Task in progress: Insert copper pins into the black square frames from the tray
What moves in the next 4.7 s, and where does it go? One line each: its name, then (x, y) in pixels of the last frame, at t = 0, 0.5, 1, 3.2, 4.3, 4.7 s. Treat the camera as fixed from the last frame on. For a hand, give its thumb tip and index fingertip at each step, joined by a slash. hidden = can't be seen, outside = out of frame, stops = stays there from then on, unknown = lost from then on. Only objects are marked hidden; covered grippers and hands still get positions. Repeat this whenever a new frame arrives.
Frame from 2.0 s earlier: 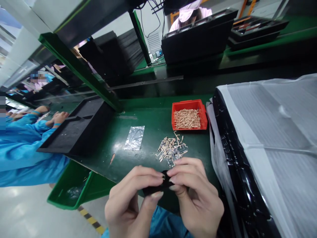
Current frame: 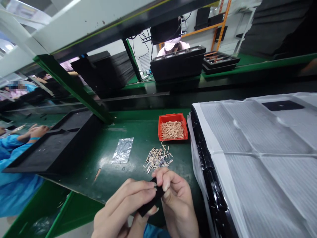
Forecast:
black square plastic frame: (152, 197) (153, 212) (150, 226) (143, 219) (145, 213) (147, 202)
right hand: (161, 194)/(163, 196) (165, 219)/(169, 202) (162, 229)/(163, 219) (164, 212)/(163, 213) (161, 203)/(162, 211) (158, 204)/(155, 201)

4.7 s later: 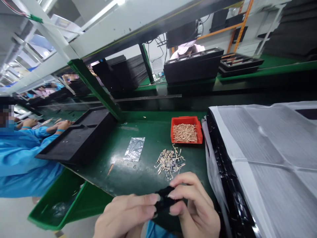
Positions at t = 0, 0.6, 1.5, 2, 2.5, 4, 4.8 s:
black square plastic frame: (164, 200) (162, 199) (159, 96) hidden hidden hidden hidden
left hand: (145, 204)/(155, 213) (146, 214)/(145, 222) (165, 104)/(163, 100) (142, 142)/(142, 138) (160, 164)/(158, 161) (156, 162)/(156, 173) (144, 178)/(140, 170)
right hand: (176, 203)/(172, 201) (181, 213)/(177, 197) unknown

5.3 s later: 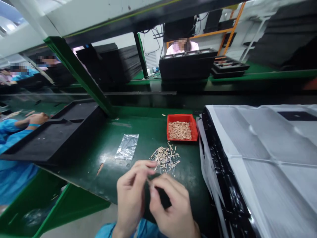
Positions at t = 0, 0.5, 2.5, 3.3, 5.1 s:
black square plastic frame: (298, 116) (298, 116) hidden hidden (216, 101)
thin copper pin strip: (149, 182) (135, 192) hidden (175, 174) hidden
left hand: (145, 166)/(152, 174) (129, 176)/(109, 130) (149, 151)/(152, 152) (122, 148)/(120, 148) (209, 103)/(209, 101)
right hand: (156, 190)/(151, 197) (153, 171)/(142, 174) unknown

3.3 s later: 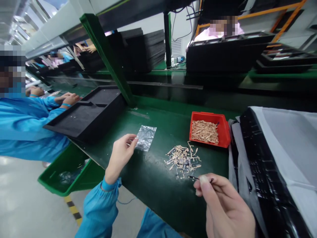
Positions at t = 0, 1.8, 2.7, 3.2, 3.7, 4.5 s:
black square plastic frame: hidden (307, 99) (189, 170) (190, 173) stops
left hand: (139, 137)/(137, 137) (275, 101)/(276, 97) (184, 174)/(196, 170) (188, 177)/(199, 172) (184, 173)/(188, 175) (183, 160)/(178, 174)
right hand: (200, 181)/(201, 181) outside (196, 175)/(197, 179) (196, 175)/(198, 177) (196, 176)/(196, 179) (198, 175)/(199, 185)

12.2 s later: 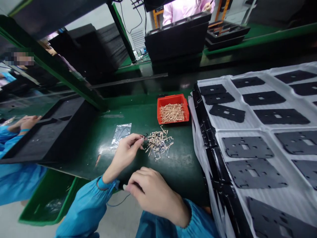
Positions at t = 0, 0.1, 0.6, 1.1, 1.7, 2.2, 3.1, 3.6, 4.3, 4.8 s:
thin copper pin strip: (144, 137) (140, 135) (147, 147) (144, 161) (144, 172) (141, 180) (144, 184) (154, 183) (131, 129) (149, 142)
left hand: (145, 138)/(144, 140) (145, 138)/(143, 139) (147, 148)/(142, 150) (144, 162)/(140, 162) (150, 169)/(150, 177) (146, 176)/(149, 188) (140, 164)/(147, 157) (162, 189)/(154, 185) (132, 131)/(130, 135) (149, 145)/(143, 149)
right hand: (125, 187)/(129, 194) (128, 179)/(131, 187) (148, 151)/(143, 155) (147, 156)/(142, 165) (150, 156)/(143, 170) (147, 163)/(142, 176) (158, 169)/(156, 172) (157, 188)/(158, 182) (163, 109)/(171, 113) (147, 140)/(146, 146)

